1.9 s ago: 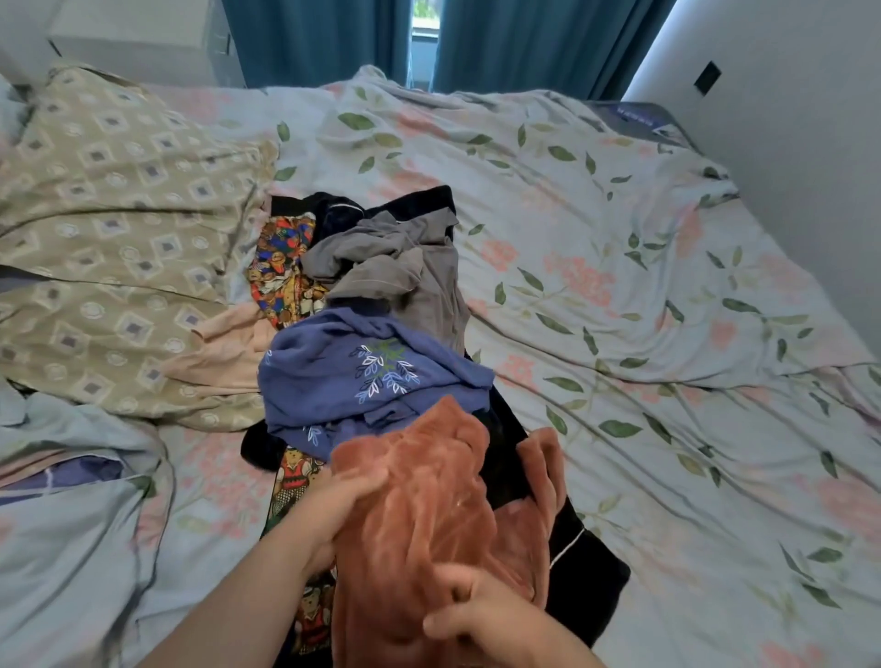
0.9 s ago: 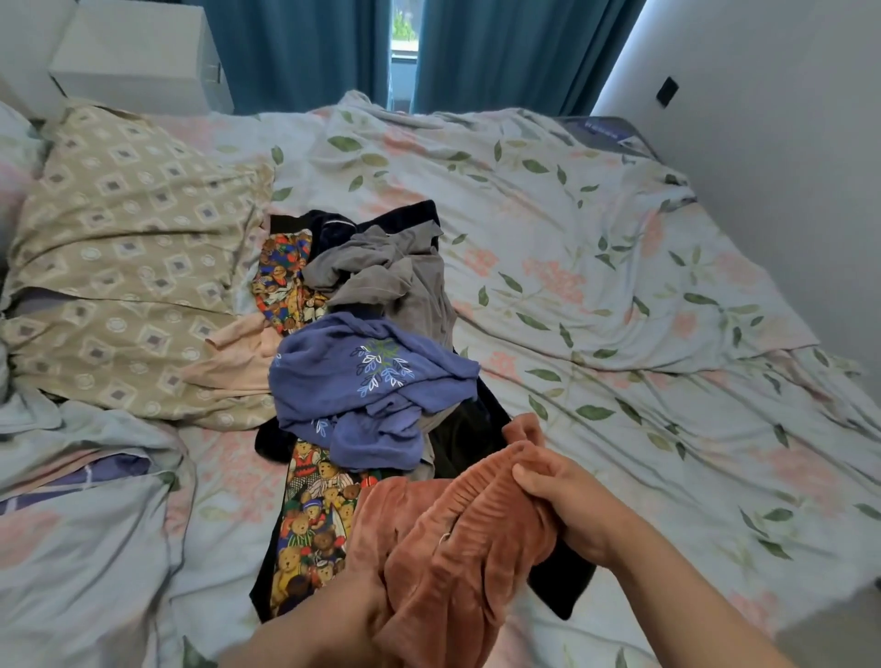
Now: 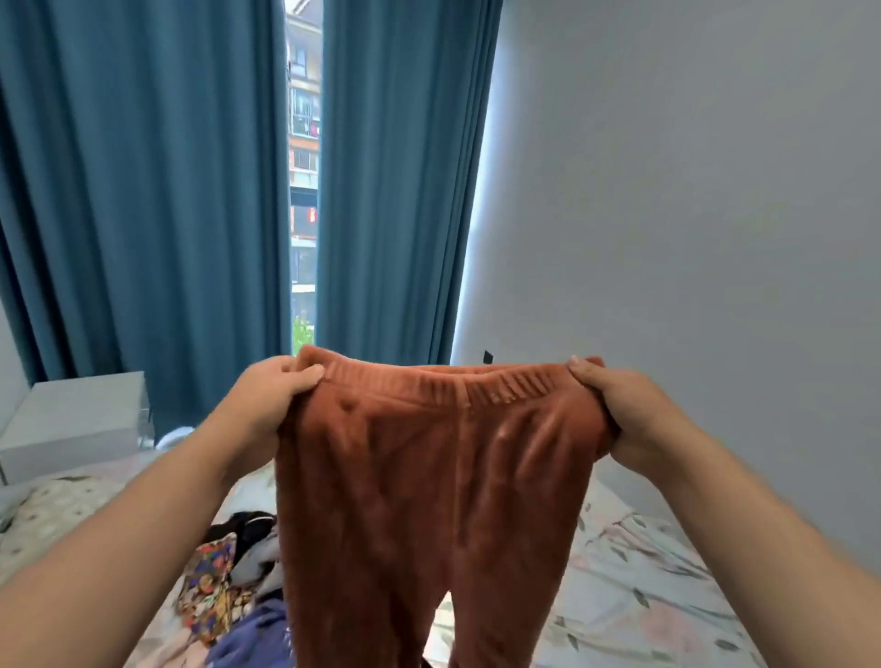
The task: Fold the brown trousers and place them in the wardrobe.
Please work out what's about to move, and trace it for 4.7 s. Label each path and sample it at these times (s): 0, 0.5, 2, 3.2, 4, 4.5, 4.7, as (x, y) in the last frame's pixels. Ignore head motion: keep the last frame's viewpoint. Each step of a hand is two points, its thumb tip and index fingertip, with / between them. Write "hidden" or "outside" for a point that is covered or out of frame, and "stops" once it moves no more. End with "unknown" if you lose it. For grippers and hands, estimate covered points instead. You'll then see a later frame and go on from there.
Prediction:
brown fleece trousers: (440, 510) (487, 392) (563, 519) (573, 545) (566, 541) (639, 601) (659, 620)
left hand: (323, 377)/(332, 380) (490, 260)/(488, 266) (554, 408)/(564, 406) (560, 470)/(552, 449) (493, 541)/(494, 526) (594, 584)/(581, 585) (616, 598)/(605, 599)
right hand: (563, 363)/(556, 380) (527, 228)/(505, 231) (642, 422)/(606, 429) (579, 439)/(594, 445) (656, 435)/(656, 445) (688, 530)/(683, 537) (713, 577)/(710, 584)

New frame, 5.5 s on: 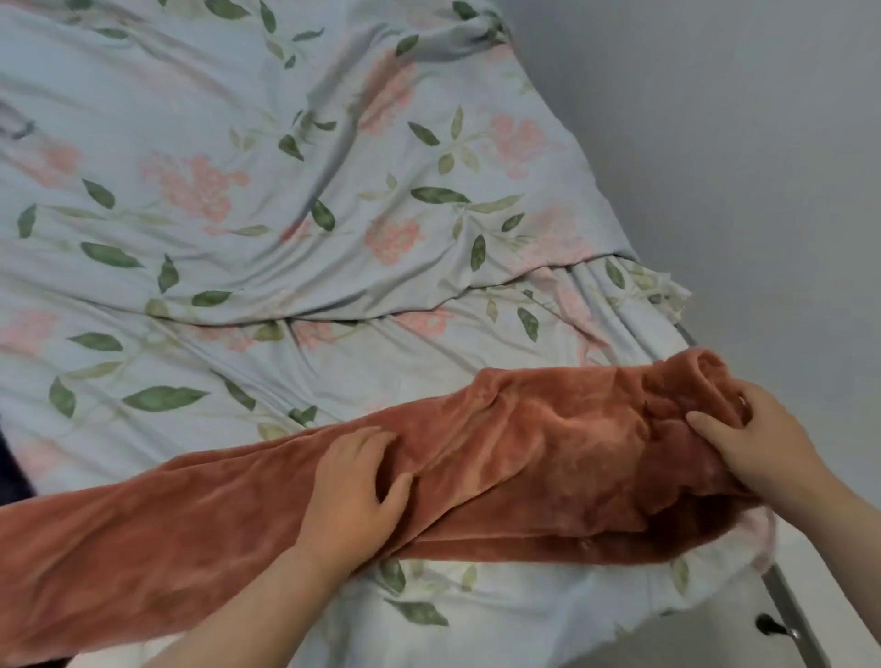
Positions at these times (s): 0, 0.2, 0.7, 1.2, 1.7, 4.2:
brown fleece trousers: (434, 475) (320, 504) (260, 520) (208, 537) (195, 537) (76, 550)
left hand: (409, 478)/(395, 445) (221, 573)/(200, 556) outside outside outside outside/(22, 548)
right hand: (687, 418)/(703, 394) (577, 426)/(593, 385) (341, 476)/(359, 439) (349, 474)/(357, 446) (268, 504)/(272, 479) (161, 517)/(135, 509)

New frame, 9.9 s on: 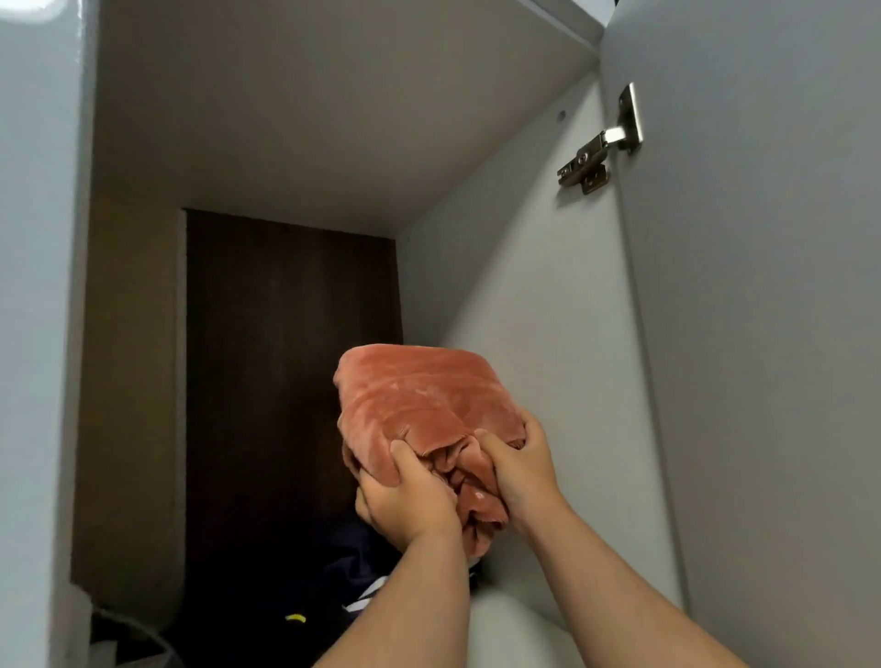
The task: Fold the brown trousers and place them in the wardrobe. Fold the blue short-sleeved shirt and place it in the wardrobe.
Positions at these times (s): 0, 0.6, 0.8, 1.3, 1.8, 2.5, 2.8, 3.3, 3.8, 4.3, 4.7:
brown fleece trousers: (427, 420) (384, 478) (389, 472) (378, 492) (378, 485) (343, 543) (343, 543) (343, 543) (343, 543) hidden hidden
left hand: (392, 441)/(374, 455) (362, 509)/(299, 501) (361, 467)/(337, 432) (356, 495)/(328, 482) (361, 484)/(334, 470) (473, 529)/(458, 504) (540, 566)/(518, 519) outside outside unknown
right hand: (473, 430)/(494, 406) (426, 485)/(431, 467) (422, 464)/(436, 438) (393, 494)/(404, 465) (406, 483)/(419, 456) (528, 520)/(531, 473) (614, 595)/(615, 522) outside unknown

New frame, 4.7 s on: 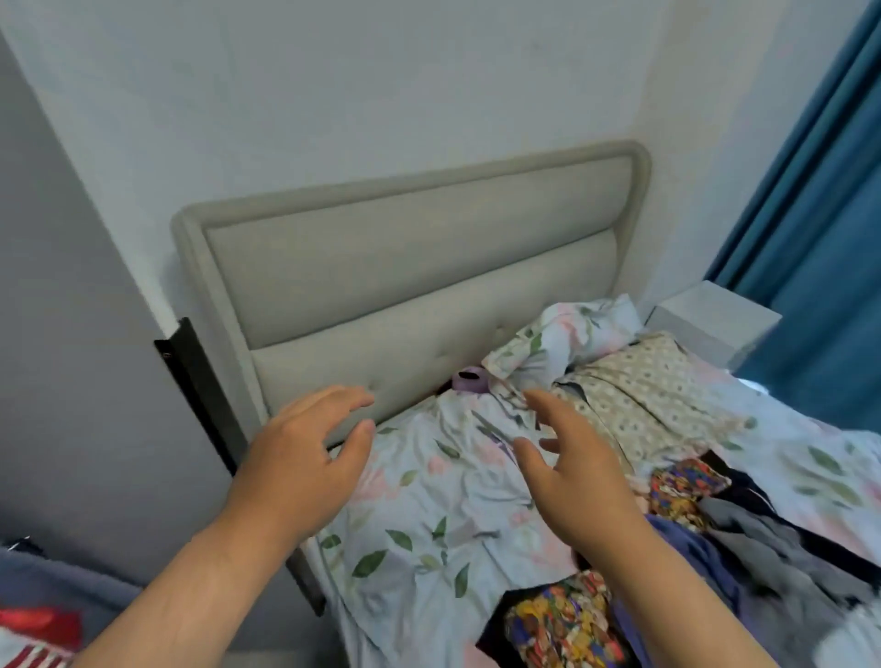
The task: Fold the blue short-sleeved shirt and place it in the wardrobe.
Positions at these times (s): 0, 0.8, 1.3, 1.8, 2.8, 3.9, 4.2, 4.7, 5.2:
blue embroidered short-sleeved shirt: (691, 565) (691, 565) (691, 565) (689, 606) outside outside outside outside outside
left hand: (363, 425)/(374, 397) (608, 493)/(621, 483) (656, 579)/(668, 573) (675, 641)/(671, 623) (628, 613)/(621, 607) (644, 627)/(640, 634) (731, 570)/(732, 580) outside outside
right hand: (515, 434)/(520, 381) (751, 630)/(772, 600) outside outside outside outside outside outside unknown

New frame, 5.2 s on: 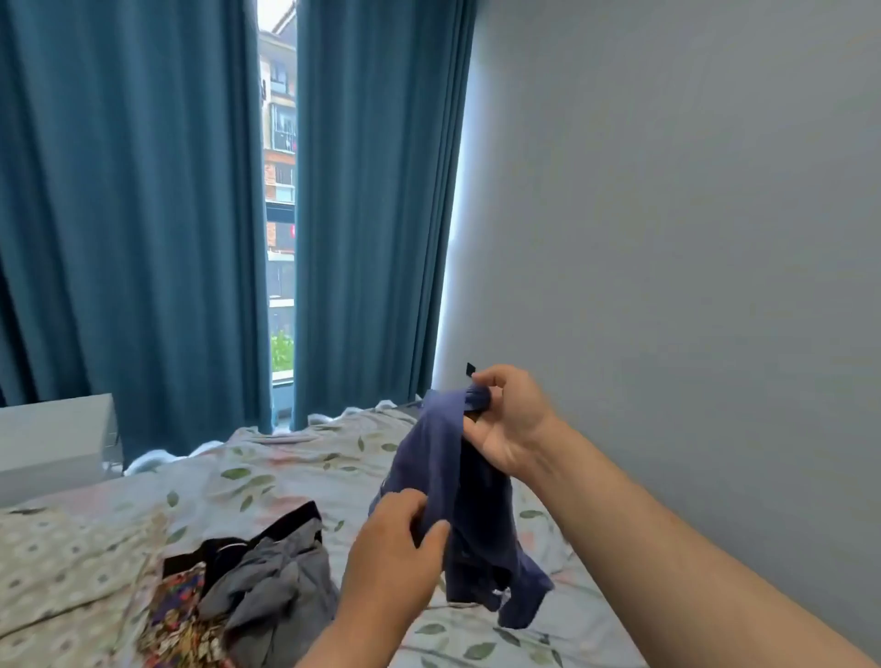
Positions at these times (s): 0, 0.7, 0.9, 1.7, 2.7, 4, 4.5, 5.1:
blue embroidered short-sleeved shirt: (461, 503) (388, 507) (389, 503) (431, 480) (403, 587) (421, 537) (450, 568) (456, 547)
left hand: (449, 519)/(431, 526) (346, 330)/(316, 325) (300, 342)/(302, 343) (429, 280)/(439, 296) (423, 437)/(436, 442) (434, 391)/(450, 409) (395, 451)/(411, 443) (347, 406)/(378, 411)
right hand: (468, 386)/(485, 384) (581, 345)/(576, 347) (608, 334)/(597, 333) (461, 400)/(457, 401) (466, 523)/(463, 488) (559, 511)/(574, 491) (497, 479)/(492, 482) (597, 434)/(637, 445)

